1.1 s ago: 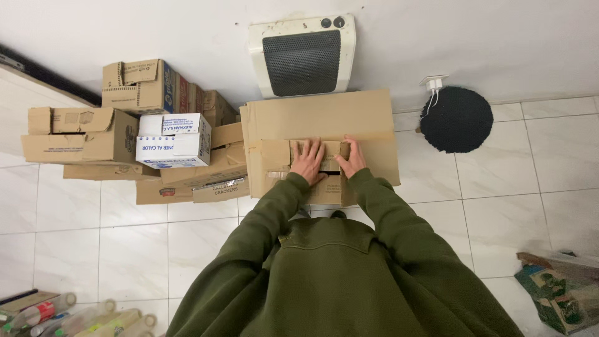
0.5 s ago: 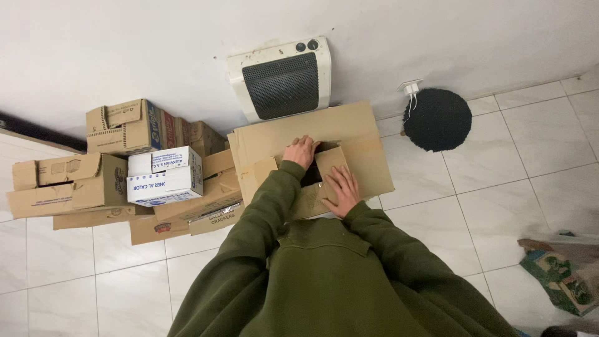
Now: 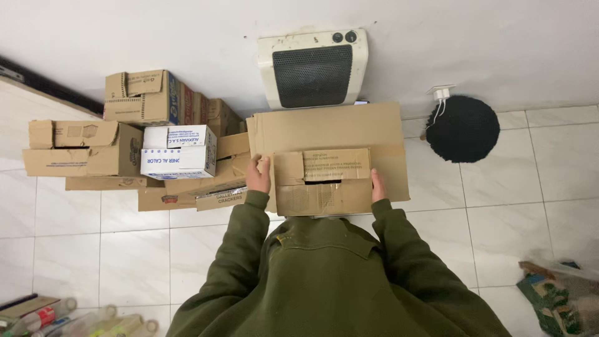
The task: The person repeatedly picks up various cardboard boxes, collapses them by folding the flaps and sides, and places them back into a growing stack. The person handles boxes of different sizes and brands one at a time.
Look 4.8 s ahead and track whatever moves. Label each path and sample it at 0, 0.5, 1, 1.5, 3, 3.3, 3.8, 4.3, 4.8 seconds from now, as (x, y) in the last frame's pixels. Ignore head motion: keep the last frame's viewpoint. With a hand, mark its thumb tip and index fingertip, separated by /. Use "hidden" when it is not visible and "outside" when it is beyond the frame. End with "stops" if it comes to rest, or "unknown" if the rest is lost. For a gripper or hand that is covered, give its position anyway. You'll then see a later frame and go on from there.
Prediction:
small brown cardboard box: (324, 182) (315, 175) (307, 156) (304, 163) (303, 165) (305, 165) (304, 167) (306, 166) (302, 170)
left hand: (268, 157)/(261, 154) (263, 156)/(270, 166) (268, 156)/(263, 153) (283, 175)/(263, 159) (261, 178)/(256, 167) (260, 178)/(255, 167) (285, 179)/(267, 161) (310, 155)/(298, 137) (314, 161)/(297, 143)
right hand: (370, 163)/(372, 165) (361, 150)/(358, 155) (343, 167)/(356, 157) (329, 181)/(342, 164) (357, 151)/(341, 122) (322, 186)/(323, 154) (326, 172)/(320, 156) (342, 153)/(341, 130) (327, 188)/(322, 169)

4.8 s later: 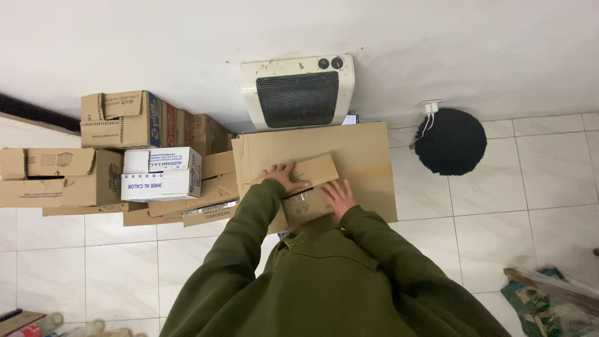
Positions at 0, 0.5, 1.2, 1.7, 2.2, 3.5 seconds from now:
small brown cardboard box: (299, 191) (296, 194) (301, 190) (307, 187) (317, 202) (162, 163)
left hand: (312, 184)/(294, 163) (279, 194)/(261, 202) (309, 198)/(308, 195) (325, 157)/(314, 155) (308, 190)/(300, 187) (159, 174)/(152, 163)
right hand: (324, 208)/(319, 188) (297, 239)/(315, 219) (324, 190)/(328, 154) (341, 184)/(340, 161) (348, 196)/(367, 183) (195, 190)/(209, 161)

